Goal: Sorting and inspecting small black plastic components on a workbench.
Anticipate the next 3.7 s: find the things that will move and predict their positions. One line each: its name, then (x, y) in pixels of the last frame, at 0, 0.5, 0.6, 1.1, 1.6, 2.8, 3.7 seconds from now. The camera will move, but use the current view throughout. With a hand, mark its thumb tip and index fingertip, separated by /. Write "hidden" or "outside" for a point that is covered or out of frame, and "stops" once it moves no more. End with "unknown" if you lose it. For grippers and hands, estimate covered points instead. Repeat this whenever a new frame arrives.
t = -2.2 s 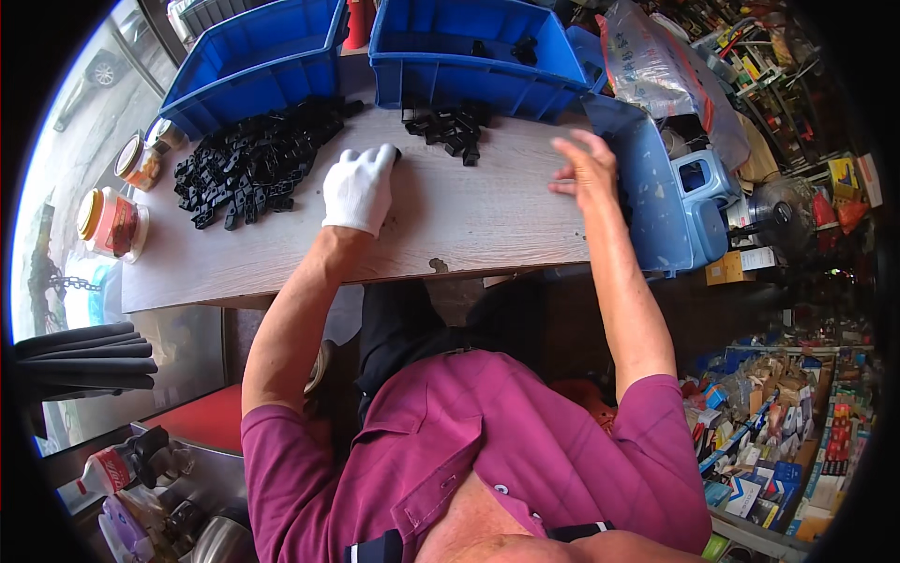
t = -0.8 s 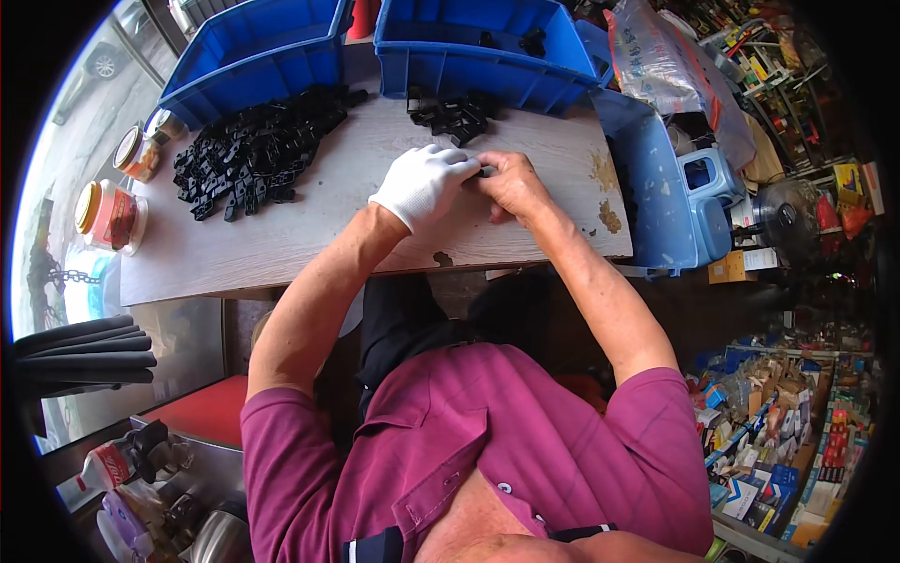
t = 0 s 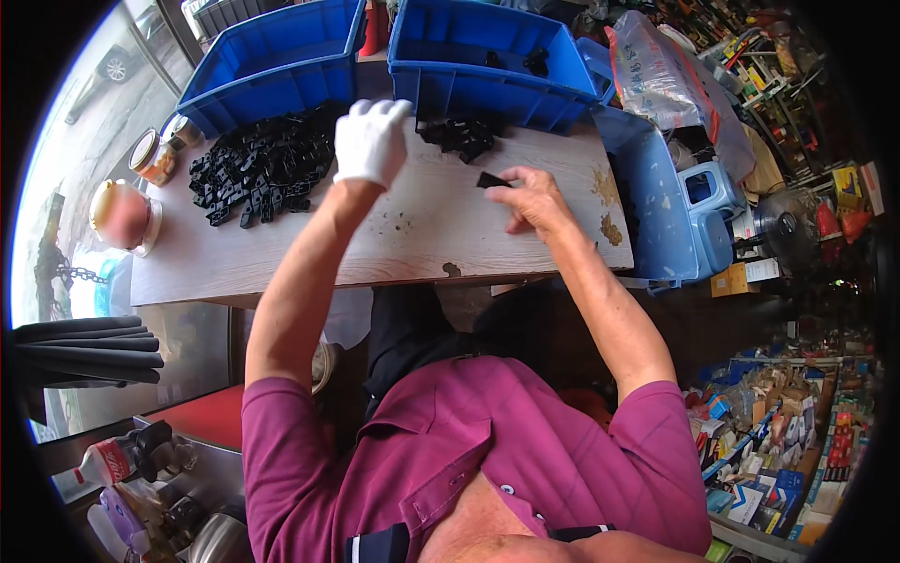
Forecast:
small black plastic insert: hidden hidden (403, 138) (411, 150) (420, 164) hidden hidden
black plastic clip: hidden hidden hidden (465, 150) (464, 161) (520, 149) (599, 139)
left hand: (398, 128)/(410, 116) (397, 146)/(405, 139) (392, 140)/(404, 132) (390, 163)/(412, 147) (409, 172)/(423, 152) (319, 210)/(313, 191) (382, 203)/(394, 189)
right hand: (490, 190)/(498, 176) (545, 158)/(554, 148) (515, 162)/(521, 145) (475, 159)/(479, 150) (473, 176)/(478, 166) (519, 160)/(527, 158) (487, 142)/(495, 144)

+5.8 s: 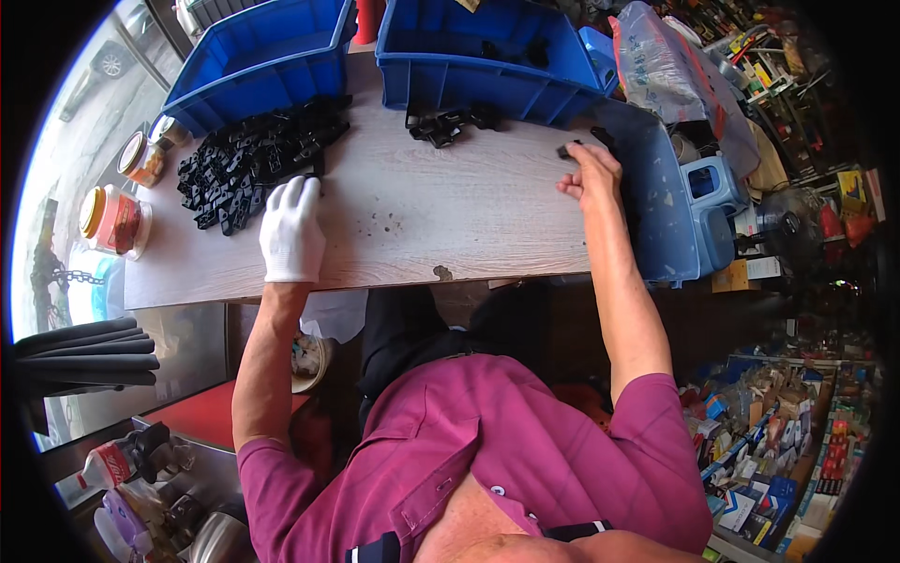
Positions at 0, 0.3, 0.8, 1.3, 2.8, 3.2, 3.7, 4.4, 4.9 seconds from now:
small black plastic insert: hidden (341, 190) (371, 182) (403, 174) hidden hidden hidden hidden hidden
black plastic clip: hidden hidden (486, 130) (467, 158) (461, 169) (460, 167) hidden hidden hidden
small black plastic insert: hidden (351, 174) (348, 174) (348, 174) (348, 174) (368, 177) (393, 182) stops
black plastic clip: hidden hidden hidden (531, 131) (531, 131) (531, 131) (531, 131) (595, 137) hidden
left hand: (305, 207)/(313, 178) (341, 205)/(355, 181) (351, 208)/(363, 185) (402, 187)/(401, 164) (432, 188)/(444, 172) (369, 184)/(383, 154) (377, 195)/(386, 182) stops
right hand: (556, 144)/(562, 145) (513, 127)/(525, 124) (482, 144)/(495, 142) (473, 158)/(484, 163) (455, 182)/(450, 166) (462, 183)/(472, 170) (578, 141)/(588, 148) (582, 141)/(589, 134) (509, 136)/(526, 129)

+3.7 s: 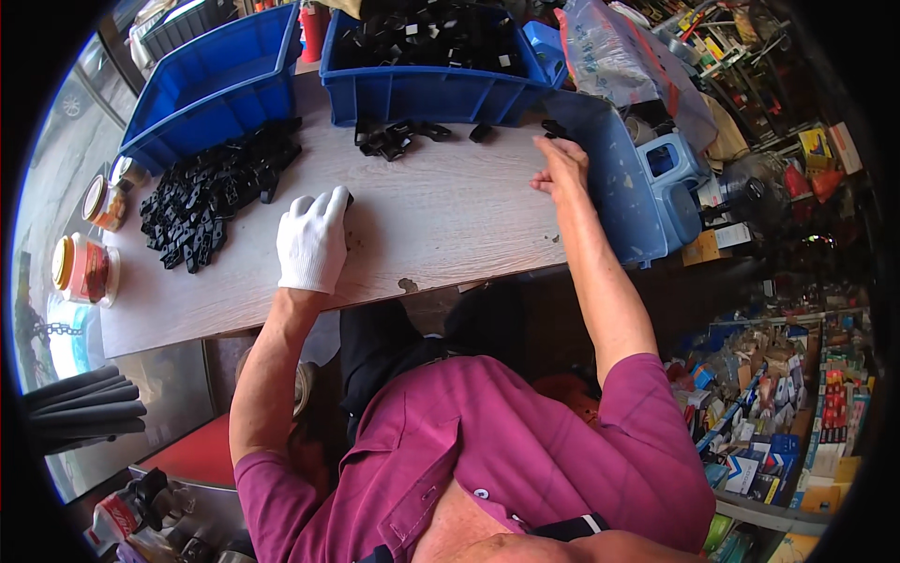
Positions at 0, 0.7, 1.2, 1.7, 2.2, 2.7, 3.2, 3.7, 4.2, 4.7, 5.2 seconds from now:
black plastic clip: (481, 132) (546, 130) hidden hidden hidden hidden hidden hidden hidden hidden hidden
black plastic clip: (435, 131) (435, 131) (435, 131) (435, 153) (436, 191) (427, 184) (544, 127) hidden hidden hidden hidden
black plastic clip: hidden hidden hidden hidden hidden hidden hidden hidden (399, 144) (398, 163) (393, 179)
left hand: (335, 215)/(342, 202) (337, 213)/(343, 202) (337, 214)/(342, 198) (341, 207)/(347, 185) (411, 205)/(426, 183) (315, 180)/(322, 158) (309, 203)/(319, 186) (313, 216)/(317, 192) (288, 225)/(287, 210) (284, 225)/(277, 216) (297, 230)/(297, 216)
right hand: (529, 136)/(540, 142) (534, 136)/(540, 128) (460, 140)/(476, 131) (441, 166)/(451, 157) (436, 202)/(429, 192) (437, 196)/(446, 185) (526, 137)/(534, 137) (414, 154)/(423, 131) (403, 160)/(412, 142) (405, 179)/(416, 165) (400, 195)/(407, 178)

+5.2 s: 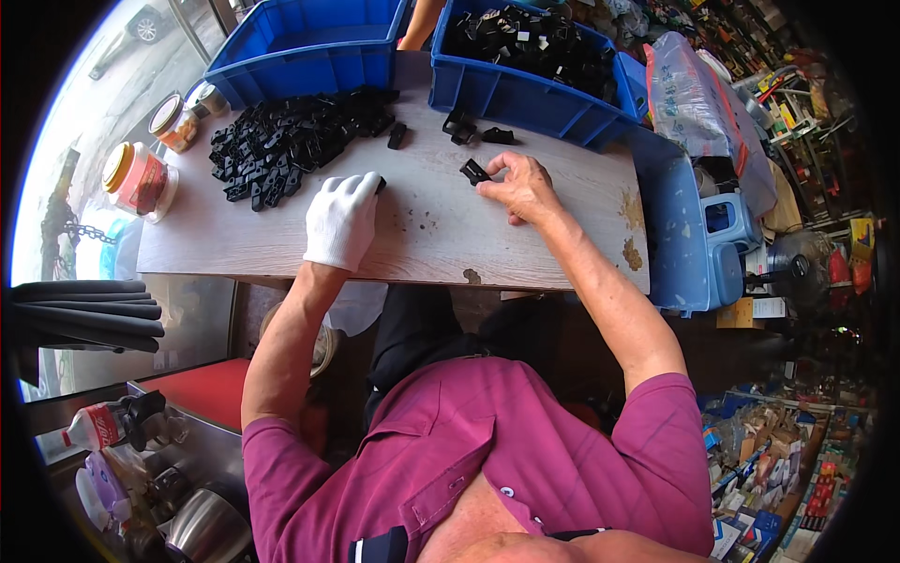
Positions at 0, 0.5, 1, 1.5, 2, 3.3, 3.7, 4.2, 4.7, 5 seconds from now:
small black plastic insert: (381, 184) (461, 178) hidden hidden hidden hidden hidden hidden hidden hidden
black plastic clip: (475, 172) (472, 181) (491, 184) (484, 178) hidden hidden hidden hidden hidden hidden
small black plastic insert: (398, 135) (398, 135) (398, 135) (412, 146) (424, 156) (429, 159) (425, 153) (462, 151) hidden hidden
black plastic clip: (498, 137) (498, 137) (498, 137) (498, 137) (498, 137) (508, 150) (488, 161) (470, 156) (474, 178) (463, 184)
left hand: (372, 196)/(376, 182) (448, 178)/(468, 163) (459, 192)/(482, 176) (408, 147)/(429, 132) (409, 154)/(410, 145) (415, 160)/(409, 165) (414, 162)/(403, 163) (451, 158)/(454, 145) (449, 194)/(461, 180) (433, 182)/(447, 166)
right hand: (479, 189)/(488, 175) (473, 192)/(476, 183) (479, 194)/(475, 177) (483, 190)/(492, 178) (609, 161)/(615, 161) (505, 150)/(512, 157) (492, 160)/(496, 167) (462, 166)/(467, 175) (465, 194)/(460, 175) (463, 195)/(461, 180)

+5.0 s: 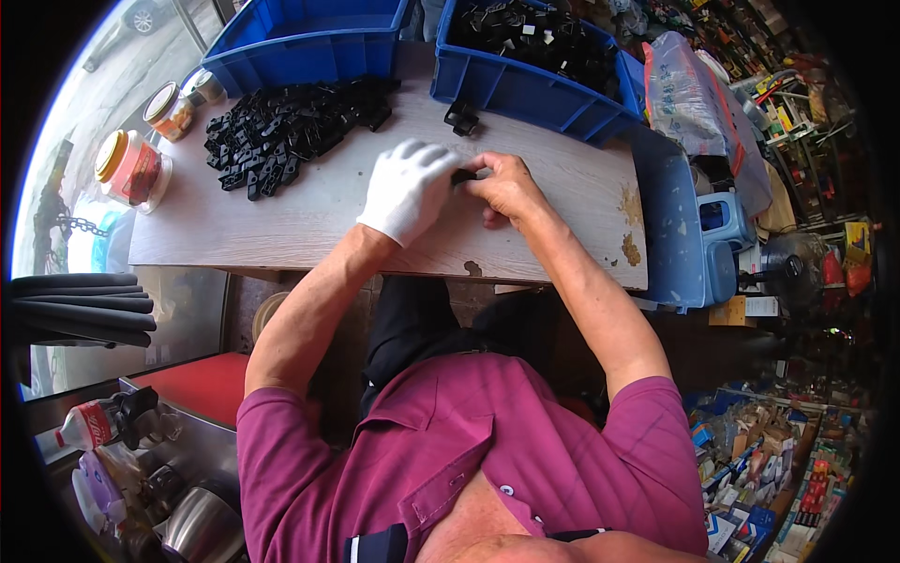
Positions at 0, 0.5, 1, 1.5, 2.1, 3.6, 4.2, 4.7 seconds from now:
black plastic clip: (464, 176) (551, 165) (617, 162) stops
small black plastic insert: hidden hidden (408, 147) (426, 156) (418, 132) hidden hidden hidden
black plastic clip: (465, 124) (465, 124) (465, 124) (463, 120) (453, 152) (499, 155) (606, 168) (613, 180)
left hand: (433, 174)/(448, 158) (407, 155)/(416, 145) (383, 139)/(408, 122) (405, 167)/(417, 155) (409, 142)/(420, 124) (417, 150)/(419, 137) (363, 85)/(343, 48) (369, 54)/(353, 25)
right hand: (463, 188)/(461, 173) (581, 154)/(586, 157) (489, 132)/(507, 143) (451, 130)/(476, 134) (459, 168)/(467, 157) (496, 165)/(507, 163) (609, 170)/(611, 174) (617, 175)/(620, 177)

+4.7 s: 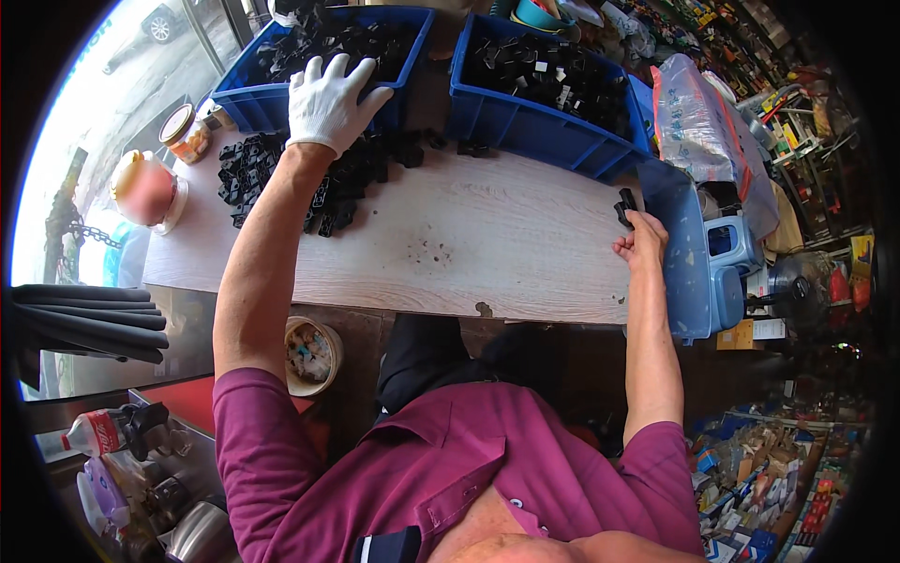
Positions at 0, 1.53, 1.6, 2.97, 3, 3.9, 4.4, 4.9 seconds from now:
black plastic clip: (475, 149) (475, 149) (475, 149) (475, 149) (475, 149) (476, 149) (474, 167) (472, 211)
small black plastic insert: hidden hidden hidden (359, 214) (359, 214) (391, 221) (408, 234) (417, 240)
left hand: (385, 88)/(369, 58) (379, 89)/(360, 61) (381, 91)/(361, 64) (344, 227)/(345, 209) (342, 228)/(344, 208) (388, 232)/(379, 222) (406, 239)/(401, 222) (411, 246)/(410, 235)
right hand: (627, 210)/(629, 211) (607, 207)/(607, 208) (607, 207)/(606, 207) (608, 211)/(607, 209) (606, 209)/(605, 208) (472, 157)/(486, 138) (479, 177)/(492, 172) (475, 219)/(487, 212)

